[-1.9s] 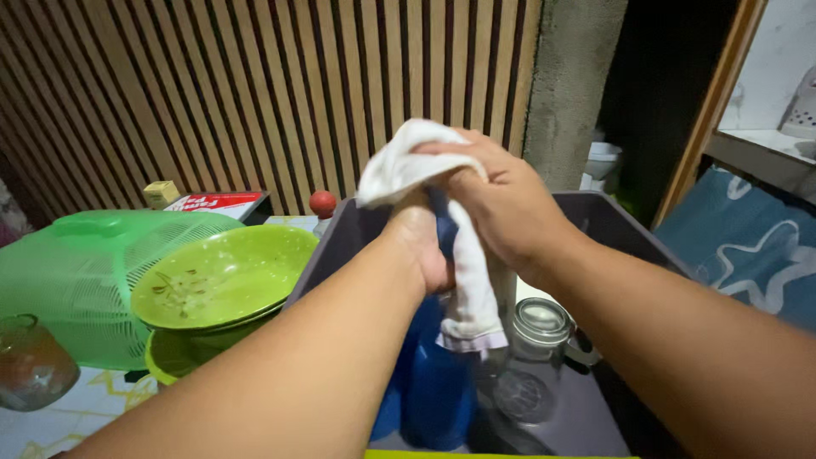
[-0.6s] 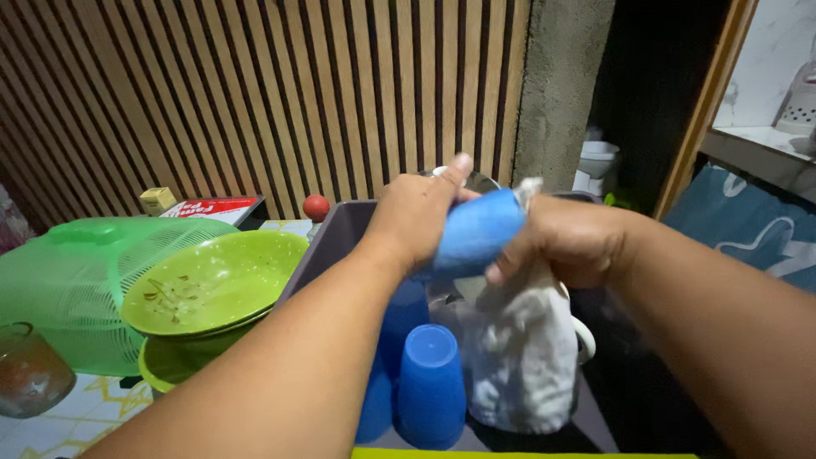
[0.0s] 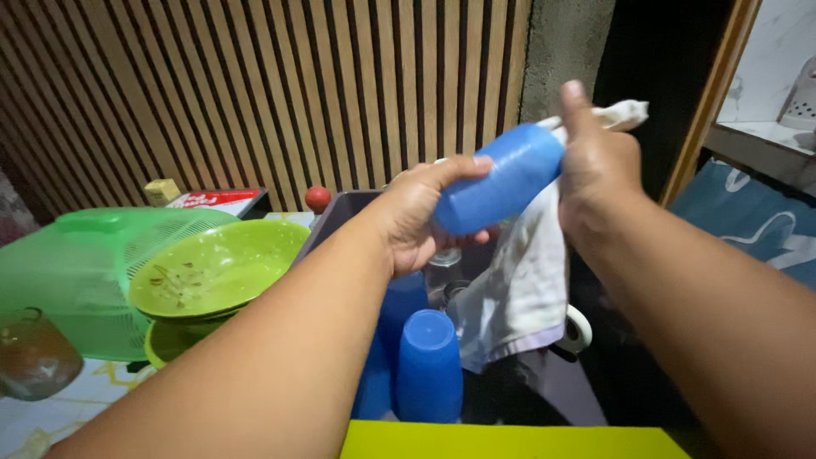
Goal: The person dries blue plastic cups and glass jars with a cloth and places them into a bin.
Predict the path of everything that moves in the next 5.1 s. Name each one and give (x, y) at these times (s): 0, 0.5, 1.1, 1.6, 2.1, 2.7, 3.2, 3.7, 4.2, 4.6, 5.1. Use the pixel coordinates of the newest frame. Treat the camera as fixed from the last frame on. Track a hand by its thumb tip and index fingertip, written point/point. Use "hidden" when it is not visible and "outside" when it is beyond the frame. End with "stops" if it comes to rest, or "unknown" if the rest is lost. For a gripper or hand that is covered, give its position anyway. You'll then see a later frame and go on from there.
white cloth with lilac trim: (529, 261) (554, 236) (553, 233) (379, 234) (300, 261) (320, 270) (384, 245) (544, 229) (473, 273) (579, 241) (409, 189)
blue plastic cup: (500, 179) (427, 287) (455, 350) stops
clear glass with orange pattern: (36, 354) (36, 354) (36, 354) (126, 332) (158, 324) (118, 299) (77, 220) (488, 141) (487, 193) (487, 222) (448, 242)
left hand: (484, 162)/(489, 173) (450, 239)/(422, 233) (450, 243)/(415, 240) (270, 235)/(258, 253) (191, 305)/(191, 303) (196, 265)/(180, 269) (348, 139)/(355, 164) (522, 120)/(536, 168) (433, 156)/(462, 186) (474, 172)/(512, 211) (419, 157)/(465, 169)
right hand: (573, 94)/(558, 123) (601, 69)/(593, 87) (579, 70)/(546, 87) (325, 138)/(339, 131) (251, 204)/(266, 197) (276, 207)/(291, 199) (339, 144)/(334, 142) (577, 79)/(555, 114) (454, 193)/(437, 179) (602, 126)/(584, 132) (438, 190)/(424, 200)

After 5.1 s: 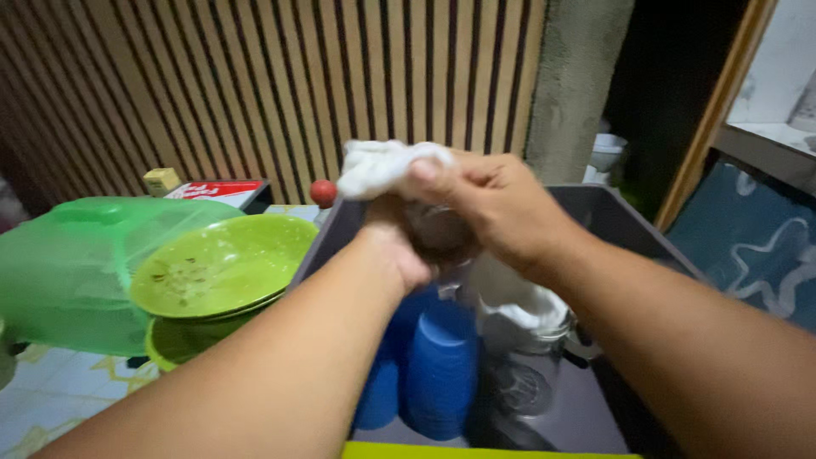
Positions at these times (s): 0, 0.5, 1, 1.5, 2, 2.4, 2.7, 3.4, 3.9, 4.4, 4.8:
white cloth with lilac trim: (398, 172) (377, 174) (492, 175) (517, 293) (525, 227) (532, 255) (450, 141) (452, 135) (559, 191) (558, 276) (519, 251)
clear glass with orange pattern: (440, 227) (429, 218) (466, 248) (464, 189) (579, 89) (559, 161) (441, 183) (446, 222) (485, 177) (468, 237) (498, 113)
left hand: (408, 139)/(455, 151) (384, 118)/(474, 147) (448, 157)/(510, 192) (448, 144)/(494, 178) (470, 160)/(539, 197) (421, 137)/(422, 146) (409, 119)/(469, 151) (431, 164)/(483, 201) (444, 118)/(511, 162) (489, 194)/(485, 219) (459, 167)/(512, 183)
right hand: (428, 173)/(414, 184) (421, 204)/(411, 191) (569, 92)/(534, 95) (435, 192)/(467, 126) (574, 60)/(552, 62) (561, 111)/(546, 145) (461, 163)/(450, 139) (429, 175)/(417, 137) (611, 85)/(581, 101) (490, 242)/(460, 227) (505, 121)/(488, 115)

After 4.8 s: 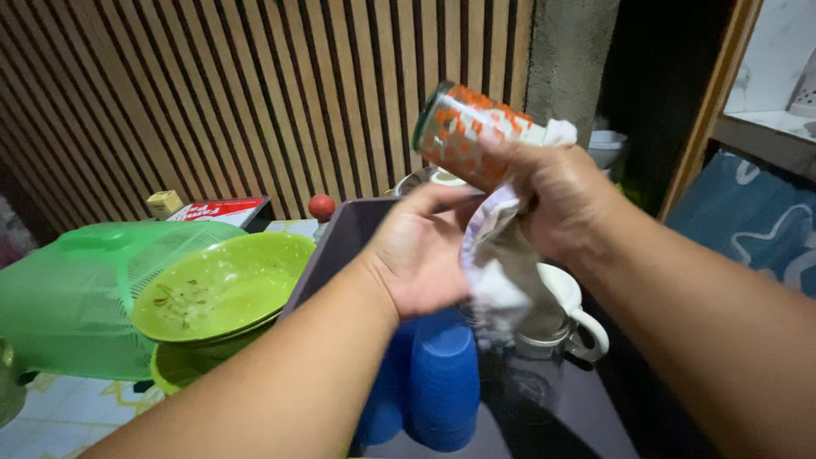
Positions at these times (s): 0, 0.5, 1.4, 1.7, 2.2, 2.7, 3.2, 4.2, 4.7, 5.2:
white cloth with lilac trim: (507, 261) (508, 274) (541, 166) (495, 251) (488, 226) (468, 264) (509, 332) (510, 297) (539, 263) (524, 181)
clear glass with orange pattern: (474, 135) (477, 171) (458, 220) (457, 219) (436, 204) (421, 201) (440, 221) (447, 212) (496, 196) (451, 205)
left hand: (445, 181)/(498, 194) (507, 200)/(525, 232) (421, 163)/(436, 195) (452, 165)/(451, 176) (406, 162)/(433, 192) (378, 168)/(426, 183) (414, 170)/(449, 207) (417, 164)/(434, 183) (460, 154)/(505, 199) (458, 172)/(479, 191)
right hand: (487, 135)/(471, 129) (499, 143)/(489, 160) (566, 82)/(545, 114) (469, 162)/(459, 181) (512, 128)/(493, 143) (472, 141)/(477, 140) (449, 316)/(466, 289) (458, 279)/(426, 238) (519, 110)/(514, 140) (524, 108)/(531, 98)

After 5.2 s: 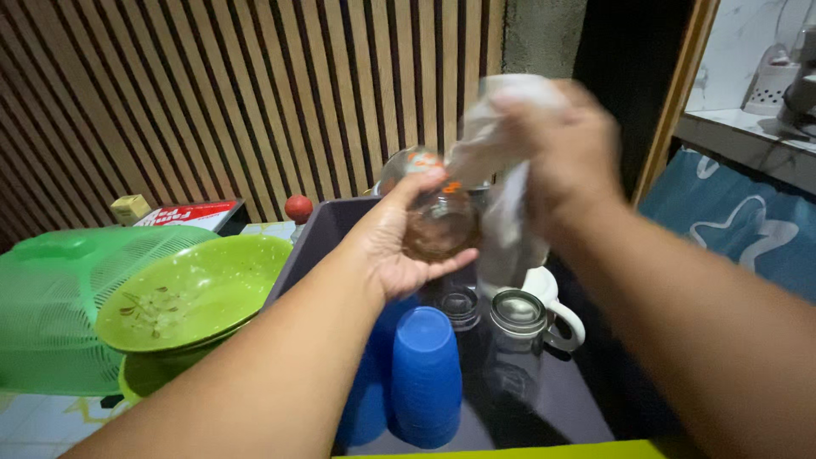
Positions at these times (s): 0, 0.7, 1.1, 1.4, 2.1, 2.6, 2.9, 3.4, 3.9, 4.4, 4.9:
white cloth with lilac trim: (507, 179) (477, 271) (569, 253) (521, 268) (531, 251) (530, 216) (479, 254) (490, 277) (467, 270) (493, 273) (539, 128)
clear glass with orange pattern: (436, 204) (436, 226) (482, 208) (467, 249) (460, 204) (454, 223) (425, 192) (439, 226) (431, 209) (451, 216) (410, 186)
left hand: (442, 171)/(464, 190) (416, 168)/(465, 190) (435, 154)/(525, 190) (466, 172)/(509, 221) (414, 148)/(510, 195) (471, 268)/(440, 200) (461, 229)/(412, 178) (441, 221)/(419, 172) (402, 175)/(409, 192) (435, 195)/(470, 230) (399, 154)/(433, 175)
right hand: (504, 106)/(511, 96) (411, 170)/(400, 147) (525, 106)/(508, 119) (468, 145)/(471, 138) (502, 106)/(487, 117) (592, 98)/(561, 114) (445, 158)/(445, 190) (468, 243)/(447, 220) (464, 264)/(423, 228) (503, 226)/(464, 188) (561, 131)/(549, 88)

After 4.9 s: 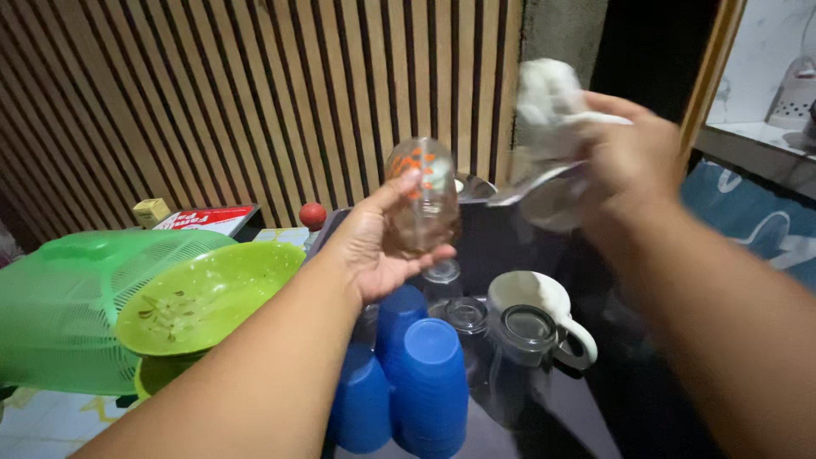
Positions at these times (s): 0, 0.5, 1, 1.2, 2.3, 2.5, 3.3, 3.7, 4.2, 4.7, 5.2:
white cloth with lilac trim: (551, 140) (472, 140) (546, 238) (543, 234) (540, 193) (427, 196) (517, 228) (567, 255) (488, 257) (506, 249) (505, 229)
clear glass with orange pattern: (421, 195) (456, 214) (494, 204) (495, 231) (430, 203) (437, 244) (470, 196) (510, 228) (445, 210) (461, 223) (459, 213)
left hand: (412, 163)/(443, 184) (453, 175)/(479, 186) (465, 160)/(528, 204) (493, 181)/(514, 203) (412, 169)/(442, 187) (432, 174)/(470, 183) (435, 151)/(505, 182) (518, 190)/(539, 219) (425, 161)/(485, 187) (485, 185)/(511, 212) (434, 153)/(505, 201)
right hand: (572, 144)/(561, 101) (477, 138)/(463, 132) (508, 113)/(505, 122) (497, 127)/(500, 130) (571, 117)/(573, 116) (436, 173)/(434, 148) (481, 129)/(482, 111) (526, 134)/(520, 112) (469, 136)/(462, 133) (514, 142)/(512, 138) (504, 105)/(498, 126)

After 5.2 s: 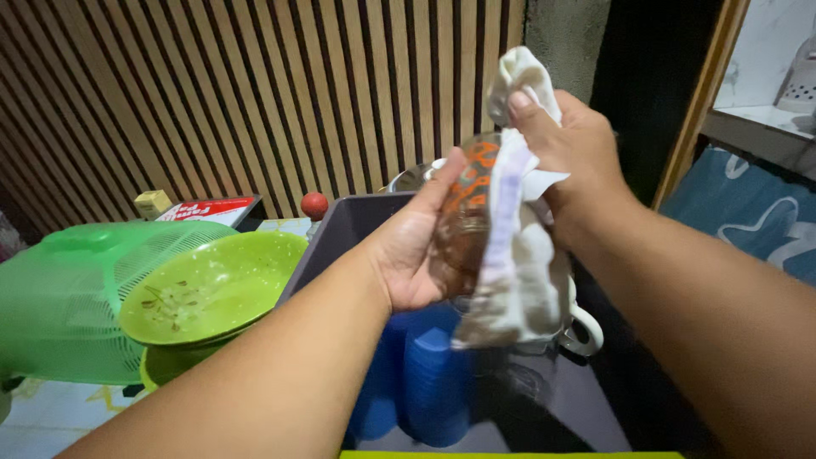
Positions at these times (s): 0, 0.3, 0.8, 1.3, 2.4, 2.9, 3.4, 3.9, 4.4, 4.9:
white cloth with lilac trim: (516, 223) (506, 235) (436, 266) (558, 184) (488, 220) (543, 205) (595, 178) (469, 254) (515, 201) (556, 155)
clear glass with orange pattern: (469, 207) (452, 225) (464, 211) (474, 199) (443, 201) (499, 173) (511, 187) (433, 186) (451, 202) (435, 182)
left hand: (444, 144)/(517, 194) (471, 157)/(521, 203) (392, 175)/(431, 176) (458, 157)/(498, 174) (436, 143)/(509, 178) (517, 173)/(547, 213) (481, 183)/(497, 187) (389, 148)/(441, 169) (450, 146)/(481, 168) (417, 135)/(483, 169)
right hand: (517, 94)/(510, 116) (531, 105)/(515, 112) (416, 209)/(383, 174) (578, 100)/(545, 116) (465, 148)/(457, 129) (549, 111)/(545, 92) (618, 96)/(602, 87) (462, 263)/(438, 231) (505, 108)/(501, 129) (605, 93)/(580, 103)

